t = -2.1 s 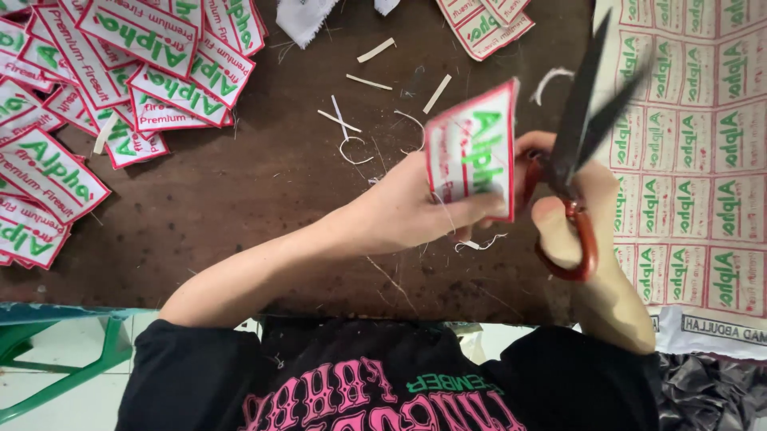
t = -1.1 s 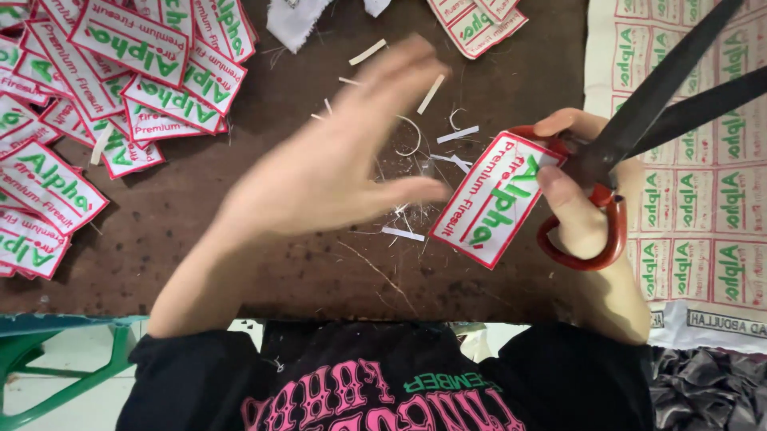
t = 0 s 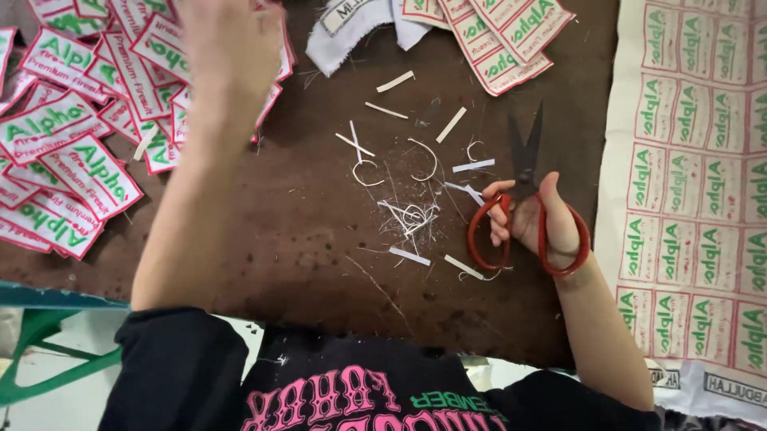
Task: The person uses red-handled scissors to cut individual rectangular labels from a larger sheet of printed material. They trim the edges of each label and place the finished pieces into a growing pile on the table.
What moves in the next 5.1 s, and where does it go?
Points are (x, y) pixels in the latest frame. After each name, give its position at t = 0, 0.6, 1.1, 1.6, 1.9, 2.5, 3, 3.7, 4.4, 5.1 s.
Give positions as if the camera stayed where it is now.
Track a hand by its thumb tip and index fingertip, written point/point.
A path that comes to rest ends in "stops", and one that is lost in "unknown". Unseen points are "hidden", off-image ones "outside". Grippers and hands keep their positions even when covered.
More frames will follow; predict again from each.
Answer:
red-handled scissors: (526, 187) (527, 182) (529, 184) (589, 169) (604, 178) (614, 238) (533, 259) (514, 255) (508, 255) (508, 244)
single Alpha label with red border: (266, 54) (232, 49) stops
strip of joined Alpha labels: (521, 18) outside outside (560, 123) (514, 212) (480, 110) (507, 116) (503, 124) (489, 126) (493, 114)
left hand: (289, 19)/(279, 5) (485, 37)/outside outside (473, 122)/(482, 99) (427, 169)/(473, 190) (425, 136)/(457, 136) (443, 133)/(464, 148) (438, 131)/(468, 129) (431, 128)/(465, 117) (445, 155)/(466, 142)
right hand: (553, 173)/(486, 195) (550, 171)/(488, 192) (547, 173)/(488, 196) (597, 167)/(544, 122) (557, 201)/(557, 158) (616, 274)/(584, 200) (544, 298)/(495, 243) (529, 292)/(488, 257) (519, 287)/(490, 267) (500, 278)/(487, 223)

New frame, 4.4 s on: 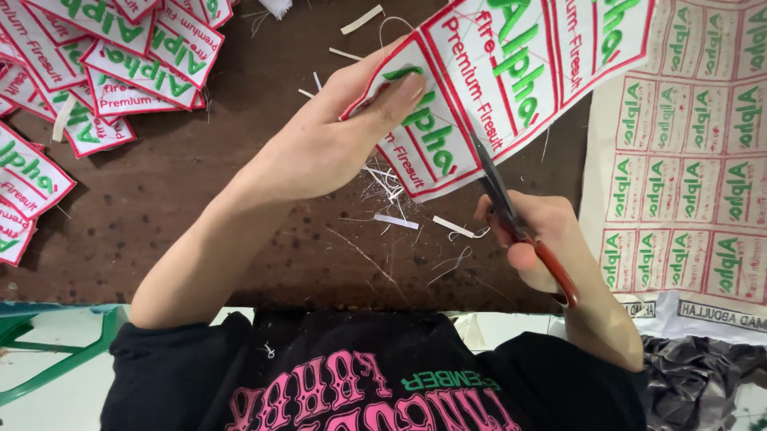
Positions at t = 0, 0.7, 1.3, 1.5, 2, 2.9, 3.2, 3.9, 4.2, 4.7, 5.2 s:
red-handled scissors: (509, 218) (507, 206) (500, 209) (501, 211) (502, 224) (493, 212) (491, 211) (488, 209) (486, 206) (486, 204) (479, 201)
strip of joined Alpha labels: (503, 72) (496, 55) (500, 55) (501, 55) (495, 67) (484, 74) (484, 76) (485, 81) (488, 74) (487, 81) (487, 83)
left hand: (420, 78)/(459, 60) (437, 110)/(460, 92) (436, 107)/(455, 92) (436, 105)/(461, 94) (437, 109)/(461, 101) (437, 112)/(467, 110) (437, 125)/(464, 101) (439, 137)/(461, 123) (440, 138)/(444, 148) (444, 150)/(431, 168) (446, 152)/(431, 170)
right hand: (528, 257)/(486, 229) (504, 246)/(481, 181) (487, 234)/(480, 212) (505, 240)/(488, 233) (520, 252)/(477, 234) (520, 243)/(488, 240) (519, 243)/(475, 231) (512, 241)/(472, 224) (510, 242)/(474, 227) (508, 239)/(465, 224) (492, 229)/(442, 219)

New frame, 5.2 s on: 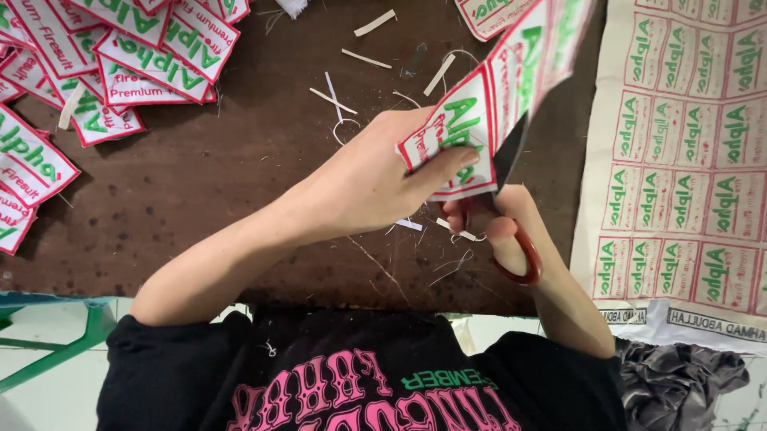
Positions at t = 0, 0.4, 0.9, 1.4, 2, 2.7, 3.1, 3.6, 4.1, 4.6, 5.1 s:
strip of joined Alpha labels: (513, 84) (514, 84) (518, 81) (516, 83) (527, 101) (534, 113) (521, 117) (521, 121) (522, 125) (440, 87) (406, 146)
left hand: (469, 150)/(452, 167) (465, 145)/(433, 167) (469, 149)/(460, 165) (470, 150)/(445, 172) (473, 146)/(476, 144) (472, 143)/(443, 157) (467, 138)/(424, 152) (466, 147)/(425, 160) (465, 157)/(428, 168) (467, 173)/(442, 181) (473, 171)/(444, 183)
right hand: (508, 227)/(451, 218) (514, 236)/(461, 222) (524, 241)/(450, 220) (526, 238)/(482, 231) (521, 234)/(484, 230) (513, 233)/(470, 237) (510, 232)/(454, 226) (506, 237)/(467, 230) (509, 242)/(446, 226) (510, 239)/(441, 184) (488, 210)/(455, 196)

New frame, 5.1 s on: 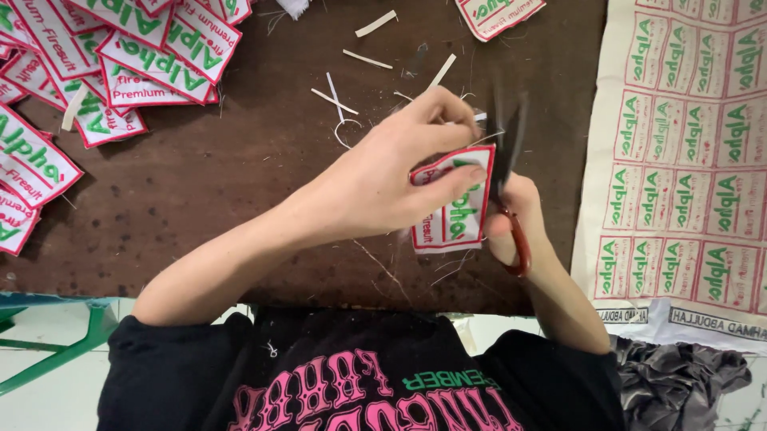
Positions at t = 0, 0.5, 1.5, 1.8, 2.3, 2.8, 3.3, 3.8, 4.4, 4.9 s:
red-handled scissors: (499, 198) (488, 126) (426, 193) (429, 212) (559, 162) (580, 166) (555, 184) (520, 206) (502, 203) (497, 206)
strip of joined Alpha labels: (405, 149) (368, 210) stops
single Alpha label with red border: (452, 200) (460, 155) (453, 146) (465, 127) (446, 64) (455, 163) (433, 164) (417, 150) (406, 152) (409, 163)
left hand: (476, 170)/(447, 182) (481, 135)/(500, 128) (465, 121)/(494, 121) (462, 68)/(502, 86) (400, 14)/(476, 5) (432, 33)/(469, 137) (449, 153)/(432, 178) (436, 135)/(402, 151) (425, 140)/(409, 165) (433, 152)/(438, 188)
right hand: (490, 209)/(456, 196) (446, 201)/(489, 122) (540, 200)/(521, 189) (447, 262)/(419, 225) (509, 204)/(468, 173) (500, 178)/(489, 156) (512, 205)/(492, 191) (547, 256)/(487, 225) (536, 255)/(512, 245) (522, 255)/(508, 243)

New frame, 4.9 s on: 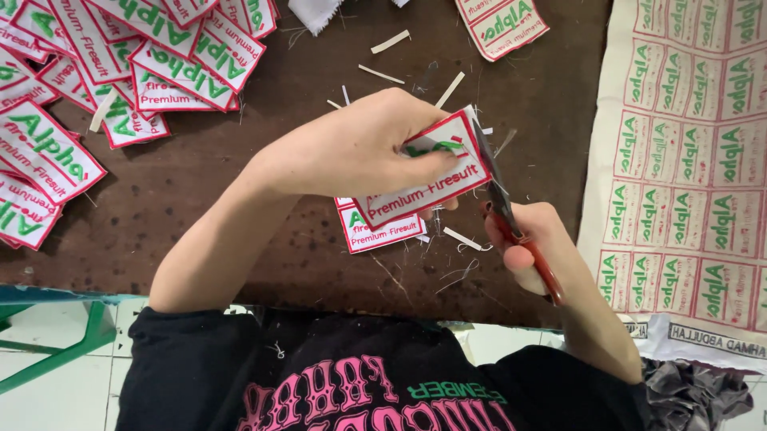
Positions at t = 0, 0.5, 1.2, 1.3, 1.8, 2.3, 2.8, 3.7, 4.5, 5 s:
red-handled scissors: (506, 210) (504, 206) (503, 208) (502, 208) (497, 210) (500, 212) (522, 207) (578, 169) (515, 212) (531, 208)
single Alpha label with red border: (423, 170) (429, 178) (430, 190) (430, 195) (426, 200) (426, 201) (442, 181) (435, 210) (452, 91) (464, 186)
left hand: (445, 161)/(449, 194) (456, 158)/(429, 187) (472, 153)/(409, 168) (473, 157)/(410, 171) (469, 170)/(407, 176) (469, 169)/(409, 176) (474, 144)/(438, 169) (476, 197)/(471, 204) (447, 46)/(458, 76) (483, 127)/(500, 121)
right hand: (527, 260)/(512, 251) (522, 257)/(502, 242) (517, 258)/(501, 243) (514, 256)/(495, 239) (511, 253)/(477, 233) (512, 255)/(492, 235) (545, 241)/(504, 240) (510, 168)/(507, 187) (522, 238)/(468, 217) (515, 227)/(479, 221)

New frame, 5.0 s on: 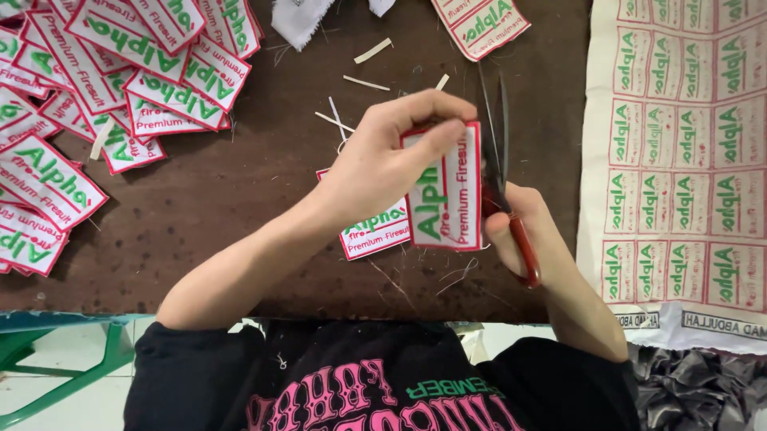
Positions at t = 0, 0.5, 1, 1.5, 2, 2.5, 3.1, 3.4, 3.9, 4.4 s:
red-handled scissors: (501, 201) (540, 182) (545, 190) (514, 209) (506, 215) (501, 209) (497, 209) (495, 208) (497, 211) (500, 213)
single Alpha label with red border: (445, 184) (453, 158) (488, 150) (433, 78) (428, 85) (422, 79) (420, 83) (417, 83) (422, 85) (423, 86)
left hand: (457, 125)/(475, 119) (448, 95)/(479, 76) (498, 172)/(512, 133) (479, 138)/(480, 150) (474, 145)/(469, 160) (473, 140)/(471, 155) (470, 139)/(465, 153) (470, 138)/(464, 150) (472, 140)/(467, 157) (475, 143)/(469, 158)
right hand: (497, 222)/(468, 219) (482, 194)/(476, 184) (500, 189)/(486, 195) (531, 240)/(472, 216) (522, 250)/(490, 239) (525, 237)/(502, 243) (524, 247)/(485, 240) (522, 244)/(486, 241) (526, 247)/(493, 244) (528, 250)/(499, 239)

